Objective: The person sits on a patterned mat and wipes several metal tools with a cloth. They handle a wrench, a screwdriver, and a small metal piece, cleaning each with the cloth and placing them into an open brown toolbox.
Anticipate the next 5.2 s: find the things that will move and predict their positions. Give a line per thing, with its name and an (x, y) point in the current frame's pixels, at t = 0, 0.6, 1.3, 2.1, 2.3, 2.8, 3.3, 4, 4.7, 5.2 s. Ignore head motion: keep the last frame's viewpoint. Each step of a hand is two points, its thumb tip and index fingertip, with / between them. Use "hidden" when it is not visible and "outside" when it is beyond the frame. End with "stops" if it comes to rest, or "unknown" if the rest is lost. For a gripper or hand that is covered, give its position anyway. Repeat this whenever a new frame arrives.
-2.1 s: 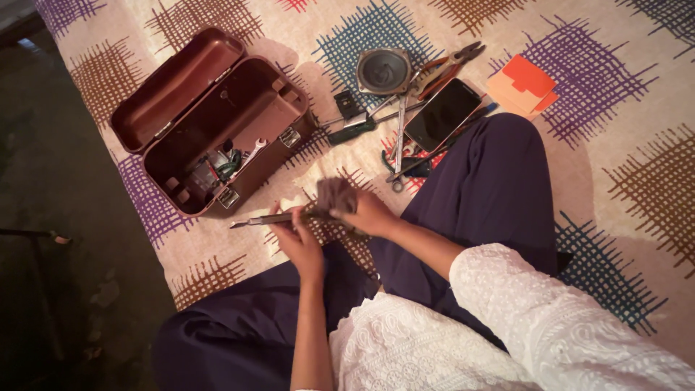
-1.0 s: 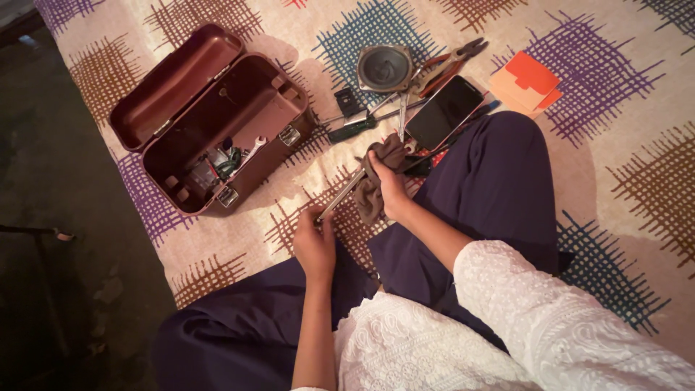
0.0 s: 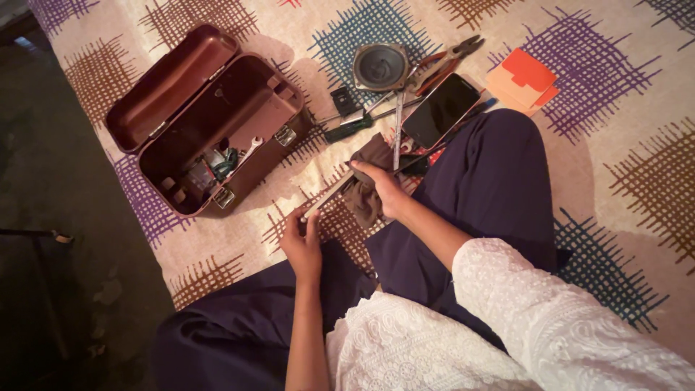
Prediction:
brown cloth: (368, 176) (365, 175) (369, 176) (368, 175) (369, 176) (366, 177) (368, 176) (380, 155) (375, 161) (375, 168)
long silver wrench: (330, 194) (337, 193) (289, 185) (235, 159) (229, 162) (233, 168) hidden hidden hidden hidden
left hand: (315, 212)/(307, 210) (321, 210)/(322, 218) (280, 217)/(270, 206) (216, 172)/(211, 170) (233, 162)/(219, 171) (245, 162)/(226, 175) (258, 164)/(227, 156) (362, 136)/(351, 118) (374, 125)/(362, 110) (360, 121)/(354, 123)
right hand: (357, 163)/(351, 170) (345, 173)/(344, 172) (353, 165)/(356, 162) (350, 169)/(355, 163) (351, 170)/(354, 165) (350, 171)/(352, 166) (352, 170)/(357, 163) (383, 154)/(373, 134) (380, 168)/(377, 147) (373, 182)/(370, 160)

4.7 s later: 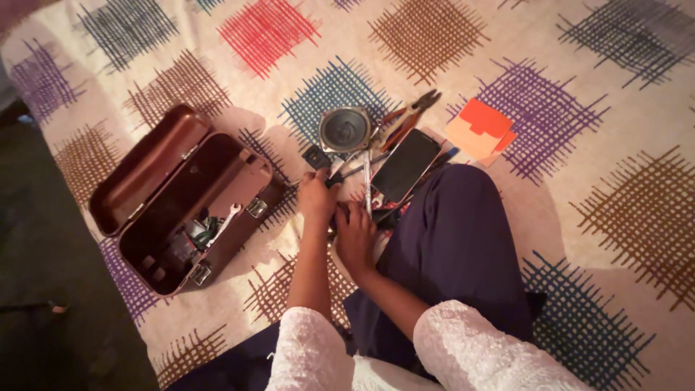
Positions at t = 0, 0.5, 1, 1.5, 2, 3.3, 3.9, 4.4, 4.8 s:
brown cloth: (339, 220) (339, 227) (313, 236) (290, 267) (293, 248) (283, 269) (285, 266) (283, 269) (287, 262)
small flat metal piece: (323, 176) (325, 175) (303, 255) (297, 260) (290, 266) hidden (289, 276) (295, 273) (299, 270)
left hand: (338, 183)/(325, 170) (322, 183)/(318, 183) (296, 270)/(302, 274) (299, 271)/(295, 268) (281, 272)/(275, 261) (294, 275)/(266, 261) (290, 279)/(268, 264) (292, 270)/(297, 263) (292, 269)/(296, 265)
right hand: (344, 227)/(339, 207) (339, 240)/(333, 220) (321, 253)/(317, 222) (309, 278)/(292, 255) (310, 263)/(296, 234) (297, 276)/(275, 260) (300, 275)/(289, 251) (299, 277)/(285, 259) (307, 269)/(294, 252)

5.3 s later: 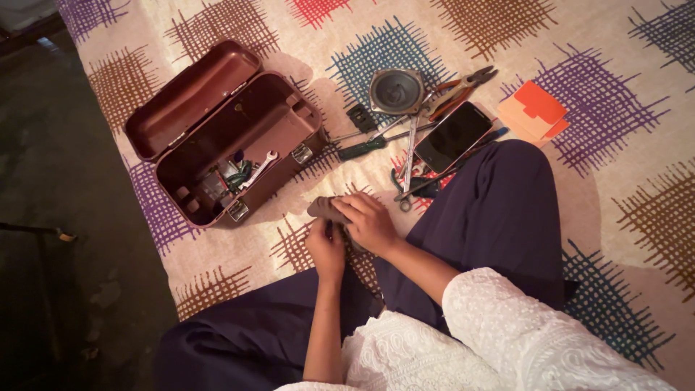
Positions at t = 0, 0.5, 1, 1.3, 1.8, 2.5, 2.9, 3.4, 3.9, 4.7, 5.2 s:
brown cloth: (328, 211) (335, 207) (328, 220) (333, 212) (333, 215) (338, 207) (328, 218) (339, 198) (333, 213) (327, 218) (338, 204)
small flat metal piece: (335, 223) (337, 221) (330, 222) (326, 223) (321, 224) (328, 215) (331, 214) (335, 212) hidden hidden (334, 215)
left hand: (333, 222)/(330, 216) (338, 221)/(329, 214) (328, 227)/(319, 217) (332, 225)/(318, 215) (327, 227)/(314, 210) (333, 221)/(313, 211) (332, 224)/(314, 213) (331, 224)/(322, 213) (329, 224)/(317, 213) (333, 224)/(312, 213) (337, 224)/(319, 208)
right hand: (350, 219)/(335, 200) (352, 216)/(344, 197) (342, 224)/(333, 209) (350, 219)/(340, 200) (341, 224)/(333, 203) (353, 216)/(344, 192) (343, 224)/(328, 207) (360, 210)/(343, 189) (342, 220)/(332, 204) (339, 222)/(324, 209) (359, 213)/(341, 191)

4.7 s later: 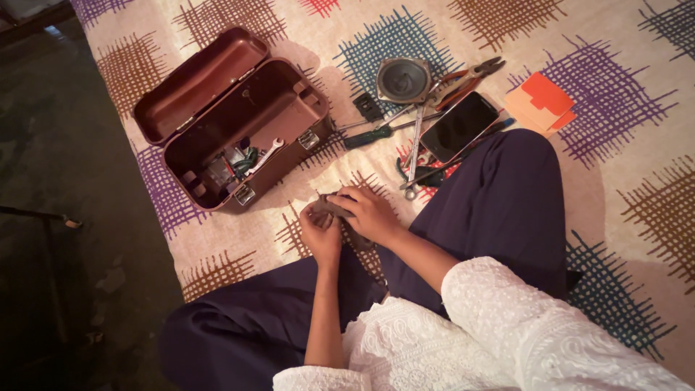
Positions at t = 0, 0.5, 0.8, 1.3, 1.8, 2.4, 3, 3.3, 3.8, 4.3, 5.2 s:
brown cloth: (332, 207) (343, 194) (342, 205) (339, 200) (337, 203) (338, 200) (336, 206) (339, 195) (333, 208) (344, 196) (335, 204)
left hand: (338, 214)/(317, 203) (342, 214)/(324, 198) (334, 218)/(321, 193) (333, 214)/(318, 205) (337, 214)/(325, 206) (338, 214)/(323, 205) (337, 216)/(329, 212) (339, 213)/(330, 207) (337, 214)/(329, 208) (339, 213)/(332, 205) (329, 213)/(323, 205)
right hand: (343, 212)/(329, 198) (363, 203)/(346, 180) (350, 208)/(339, 189) (350, 208)/(342, 188) (347, 209)/(338, 191) (348, 208)/(342, 188) (344, 215)/(340, 192) (347, 206)/(348, 187) (343, 211)/(328, 195) (356, 203)/(341, 184) (346, 210)/(331, 194)

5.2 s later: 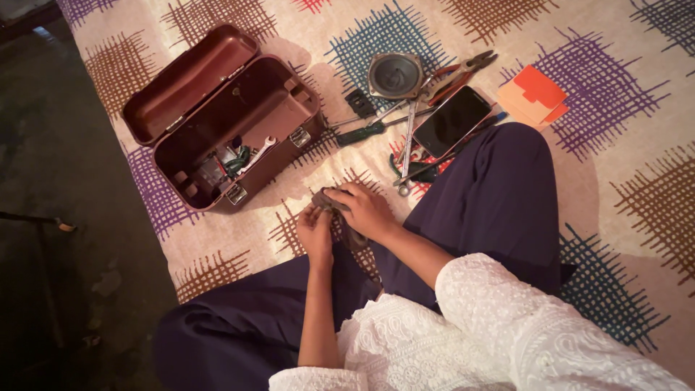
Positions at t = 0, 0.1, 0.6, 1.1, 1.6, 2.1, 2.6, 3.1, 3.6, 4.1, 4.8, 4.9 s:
brown cloth: (330, 202) (332, 203) (330, 206) (342, 189) (333, 196) (334, 200) (335, 202) (337, 193) (343, 190) (334, 198) (336, 207) (336, 208)
right hand: (342, 208)/(326, 192) (341, 206)/(328, 190) (338, 210)/(325, 197) (354, 199)/(343, 177) (344, 202)/(330, 184) (341, 208)/(329, 190) (343, 205)/(331, 192) (349, 201)/(335, 179) (351, 196)/(340, 177) (341, 202)/(330, 183) (342, 211)/(331, 193) (339, 212)/(329, 197)

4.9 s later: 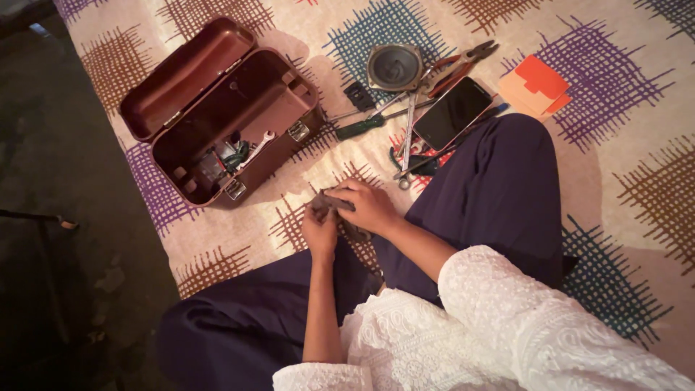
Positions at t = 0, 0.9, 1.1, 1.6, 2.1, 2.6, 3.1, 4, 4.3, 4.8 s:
brown cloth: (335, 204) (345, 191) (343, 192) (344, 210) (345, 214) (345, 214) (347, 217) stops
small flat metal piece: hidden (316, 191) (322, 193) (316, 194) (275, 182) (228, 160) stops
short dark green screwdriver: (394, 159) (394, 159) (394, 159) (394, 159) (394, 159) (394, 159) (394, 159) hidden hidden (368, 167)
left hand: (333, 210)/(326, 202) (314, 202)/(304, 193) (321, 202)/(311, 191) (312, 203)/(303, 193) (270, 192)/(266, 187) (275, 192)/(274, 188) (330, 214)/(320, 193) stops
right hand: (338, 208)/(327, 193) (348, 190)/(341, 167) (339, 189)/(338, 168) (340, 200)/(341, 184) (339, 205)/(340, 186) (338, 205)/(337, 186) (340, 206)/(337, 186) (384, 165)/(395, 144) (389, 160)/(392, 152) (373, 175)/(367, 162)

